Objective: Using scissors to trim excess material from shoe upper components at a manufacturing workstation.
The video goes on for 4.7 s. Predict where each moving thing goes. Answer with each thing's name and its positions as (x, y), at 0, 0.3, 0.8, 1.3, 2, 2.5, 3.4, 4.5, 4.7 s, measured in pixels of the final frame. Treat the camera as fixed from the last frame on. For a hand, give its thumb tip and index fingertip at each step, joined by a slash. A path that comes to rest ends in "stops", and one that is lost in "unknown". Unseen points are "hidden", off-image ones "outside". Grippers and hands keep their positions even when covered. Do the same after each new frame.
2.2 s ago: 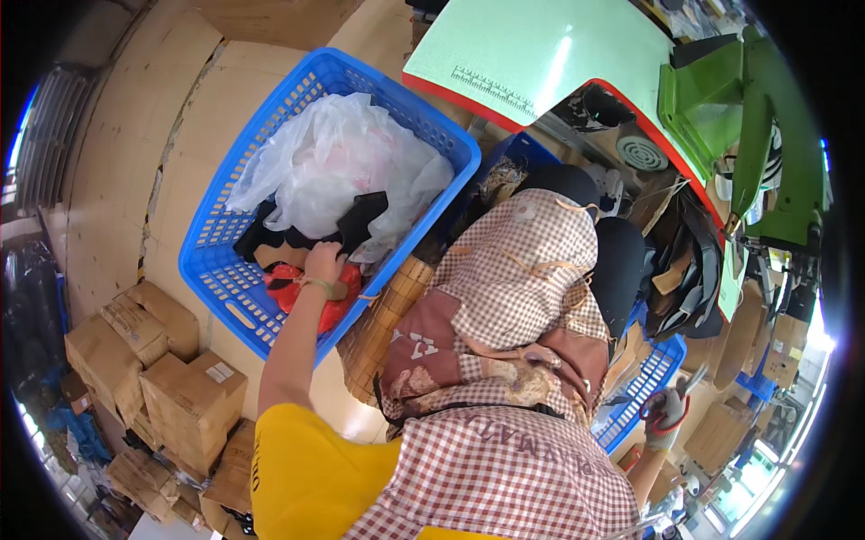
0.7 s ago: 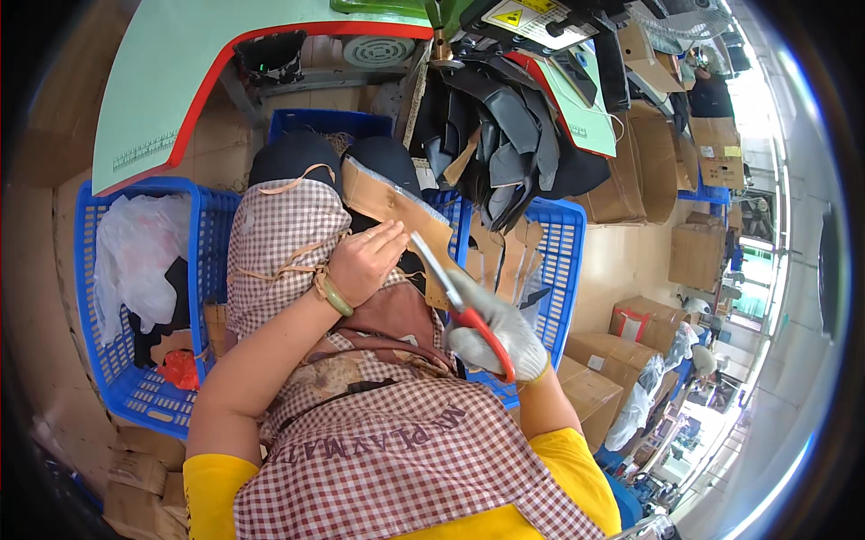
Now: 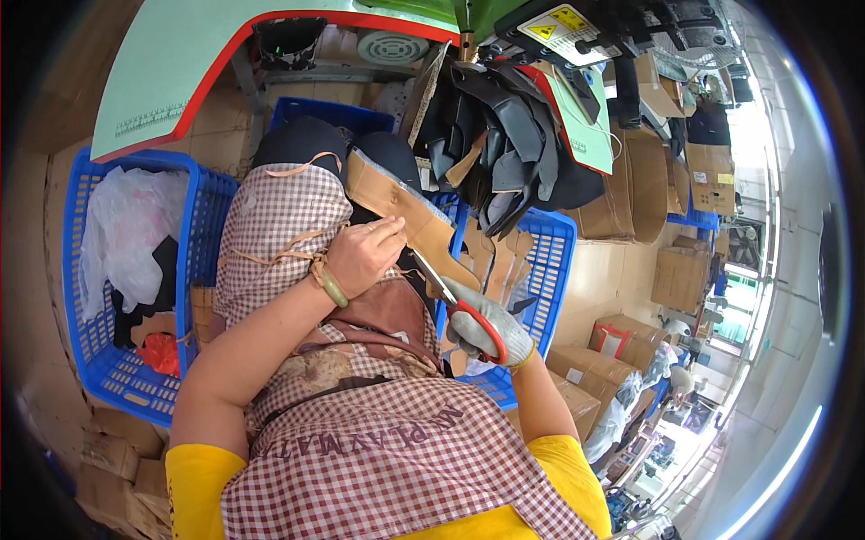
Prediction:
red-handled scissors: (454, 301) (452, 293) (451, 287) (447, 287) (447, 282) (445, 286) (437, 271) (428, 257) (426, 256)
tan and black shoe upper piece: (412, 219) (412, 216) (411, 214) (410, 212) (410, 214) (406, 218) (399, 214) (393, 210) (391, 208)
thin tan leather strip: hidden hidden hidden hidden (398, 231) (399, 241) (404, 256) (388, 249) (387, 248)
left hand: (396, 251)/(401, 237) (397, 252)/(402, 239) (396, 250)/(400, 237) (394, 243)/(401, 231) (383, 224)/(393, 216) (404, 241)/(403, 251) (402, 253)/(403, 265) (388, 263)/(382, 269) (387, 265)/(383, 271)
right hand: (454, 318)/(440, 285) (459, 306)/(439, 282) (465, 289)/(436, 279) (464, 290)/(436, 276) (462, 288)/(432, 269) (444, 300)/(431, 266) (439, 271)/(426, 262) (439, 250)/(414, 249) (437, 247)/(411, 248)

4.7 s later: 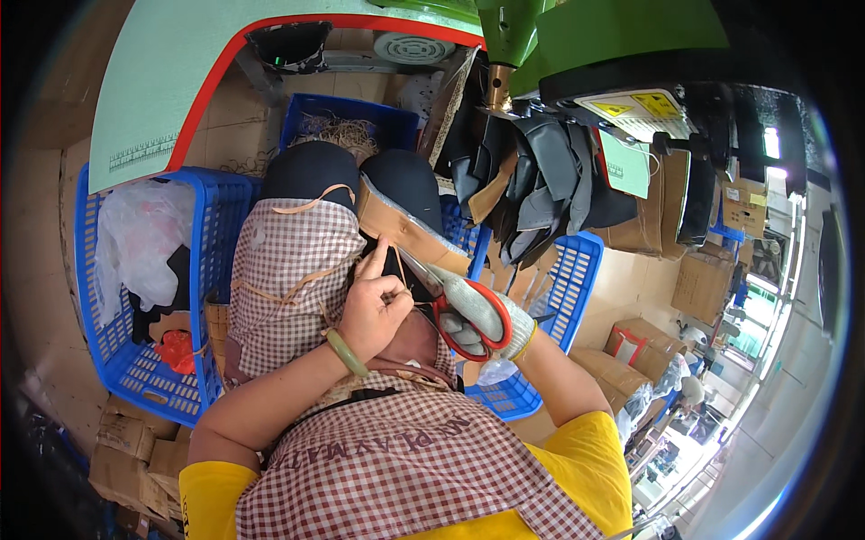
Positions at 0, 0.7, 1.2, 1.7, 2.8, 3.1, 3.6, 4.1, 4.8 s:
red-handled scissors: (442, 290) (439, 276) (436, 272) (440, 268) (451, 301) (480, 251) (576, 347) (544, 322) (459, 259)
tan and black shoe upper piece: (408, 235) (408, 229) (407, 230) (422, 227) (434, 230) (443, 239) (542, 267) (523, 279) hidden
tan and black shoe upper piece: (165, 305) (165, 305) (165, 305) (165, 305) (165, 305) (165, 305) (165, 305) (181, 295) (363, 226)
thin tan leather strip: (403, 278) (386, 280) (389, 293) (406, 316) (373, 335) hidden hidden hidden hidden
left hand: (402, 296)/(398, 302) (380, 308)/(378, 319) (389, 323)/(388, 334) (406, 342)/(402, 353) (375, 344)/(361, 352) (401, 362)/(396, 349) (166, 294)/(162, 287) (194, 288)/(190, 281) (382, 309)/(409, 303)
right hand: (453, 285)/(428, 277) (449, 271)/(435, 286) (442, 269)/(417, 269) (454, 265)/(426, 262) (449, 324)/(447, 270) (466, 272)/(485, 221) (558, 345)/(556, 340) (562, 349)/(567, 341) (424, 283)/(429, 231)

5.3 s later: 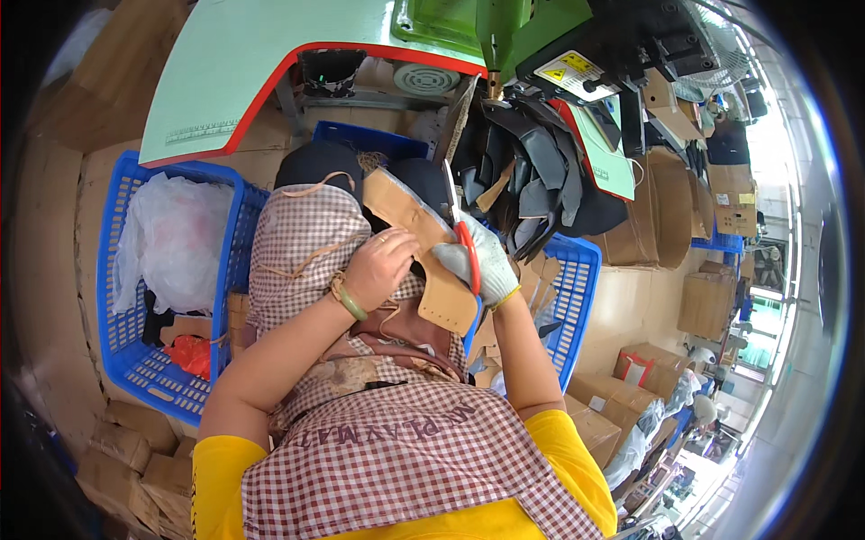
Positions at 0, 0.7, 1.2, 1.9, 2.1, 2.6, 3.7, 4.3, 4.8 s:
red-handled scissors: (459, 225) (466, 326) (466, 320) (463, 313) (463, 313) (460, 309) (449, 292) (451, 277) (449, 268)
thin tan leather strip: hidden hidden hidden (431, 257) (436, 266) (434, 274) (427, 274) (416, 274) (409, 280)
left hand: (408, 261)/(414, 244) (428, 265)/(433, 255) (426, 268)/(432, 255) (429, 265)/(431, 257) (440, 272)/(428, 275) (434, 272)/(429, 281) (428, 288)/(423, 292) (415, 294)/(410, 301) (406, 303)/(398, 309)
right hand: (438, 248)/(443, 224) (471, 336)/(456, 313) (480, 321)/(454, 305) (473, 317)/(453, 295) (468, 318)/(453, 294) (461, 316)/(448, 298) (461, 288)/(447, 278) (459, 272)/(440, 266) (461, 262)/(440, 269)

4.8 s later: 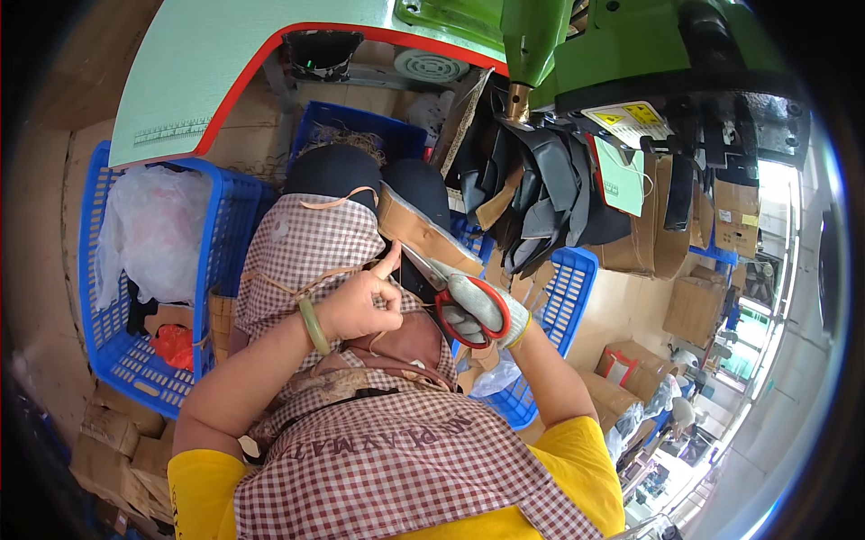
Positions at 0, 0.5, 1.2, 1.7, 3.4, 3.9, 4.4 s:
red-handled scissors: (445, 283) (434, 270) (443, 266) (528, 292) (551, 313) (468, 251) (448, 241)
tan and black shoe upper piece: (424, 234) (426, 232) (434, 230) (450, 249) (498, 309) hidden hidden
tan and black shoe upper piece: (170, 317) (170, 317) (170, 317) (170, 317) (168, 323) (388, 262) (407, 240)
thin tan leather strip: (401, 297) (404, 309) (378, 333) (376, 340) hidden hidden hidden
left hand: (397, 321)/(388, 327) (402, 342)/(394, 349) (368, 365)/(358, 369) (388, 312)/(378, 307) (182, 311)/(185, 308) (408, 319)/(401, 315) (396, 269)/(404, 257)
right hand: (458, 280)/(435, 282) (441, 272)/(420, 260) (435, 288)/(420, 250) (495, 293)/(529, 255) (526, 305)/(535, 299) (455, 264)/(450, 255) (431, 269)/(453, 221)

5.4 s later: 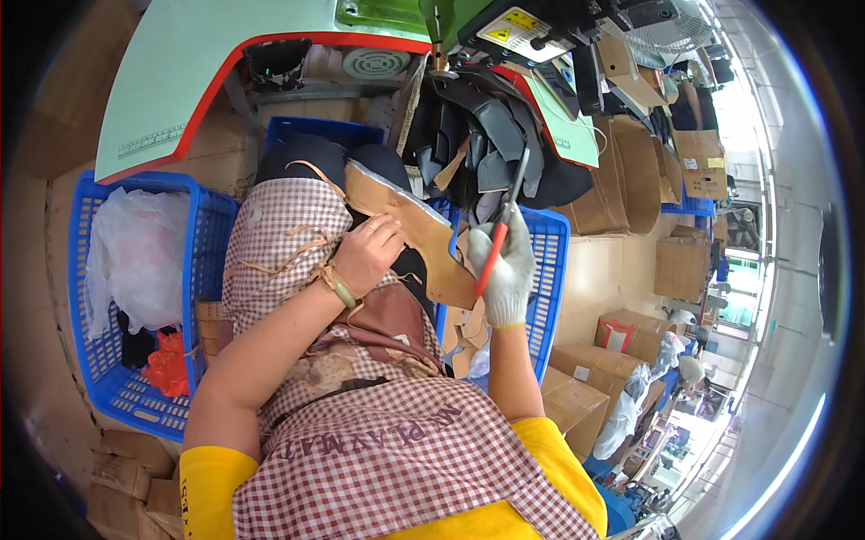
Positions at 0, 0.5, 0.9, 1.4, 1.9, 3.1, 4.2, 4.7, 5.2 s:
red-handled scissors: (504, 223) (450, 304) (445, 299) (441, 297) (436, 290) (436, 287) (420, 267) (419, 253) (417, 246)
tan and black shoe upper piece: (412, 227) (416, 227) (415, 223) (414, 223) (412, 220) (400, 216) (392, 211) (392, 207) (392, 203)
thin tan leather strip: hidden hidden hidden hidden hidden (401, 257) (390, 256) (384, 256) (375, 261)
left hand: (398, 248)/(401, 237) (401, 254)/(405, 239) (403, 253)/(405, 241) (400, 252)/(405, 240) (399, 252)/(403, 240) (404, 259)/(404, 269) (392, 274)/(389, 278) (386, 275)/(383, 281) (375, 283)/(372, 287)
right hand: (467, 240)/(498, 202) (452, 325)/(440, 292) (454, 311)/(435, 288) (458, 305)/(433, 280) (450, 298)/(431, 274) (437, 295)/(425, 275) (435, 260)/(411, 258) (433, 243)/(420, 269) (428, 236)/(406, 250)

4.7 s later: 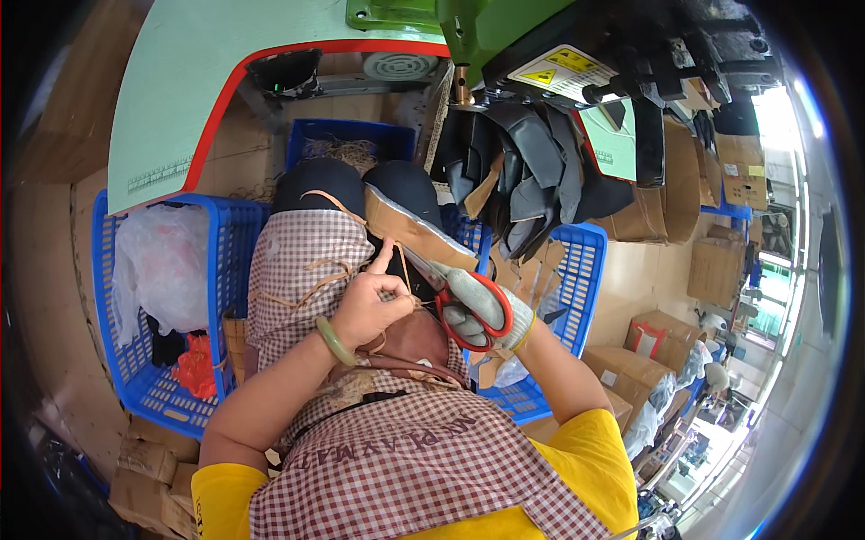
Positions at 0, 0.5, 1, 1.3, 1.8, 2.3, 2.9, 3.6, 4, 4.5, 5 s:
red-handled scissors: (443, 282) (442, 273) (437, 266) (431, 261) (429, 274) (449, 258) (550, 343) (456, 269) (388, 221) (425, 191) (455, 263)
tan and black shoe upper piece: (415, 235) (415, 230) (415, 229) (419, 229) (427, 229) (413, 243) (514, 305) (514, 305) (514, 305) (514, 305) hidden
thin tan leather strip: (407, 283) (398, 290) (404, 300) (416, 312) (428, 380) hidden hidden hidden hidden hidden hidden
left hand: (409, 303)/(405, 310) (397, 312)/(394, 317) (407, 327)/(403, 331) (418, 342)/(412, 347) (408, 393)/(403, 398) (356, 269)/(353, 230) (364, 200)/(348, 204) (356, 318)/(347, 308) (266, 206)/(264, 210) (199, 132)/(181, 106) (200, 115)/(185, 89)
right hand: (458, 274)/(444, 298) (453, 264)/(430, 274) (451, 259)/(424, 267) (450, 258)/(421, 258) (425, 297)/(416, 256) (447, 277)/(459, 231) (543, 343)/(557, 331) (444, 295)/(467, 252) (384, 253)/(401, 205) (412, 219)/(433, 186) (426, 309)/(474, 255)

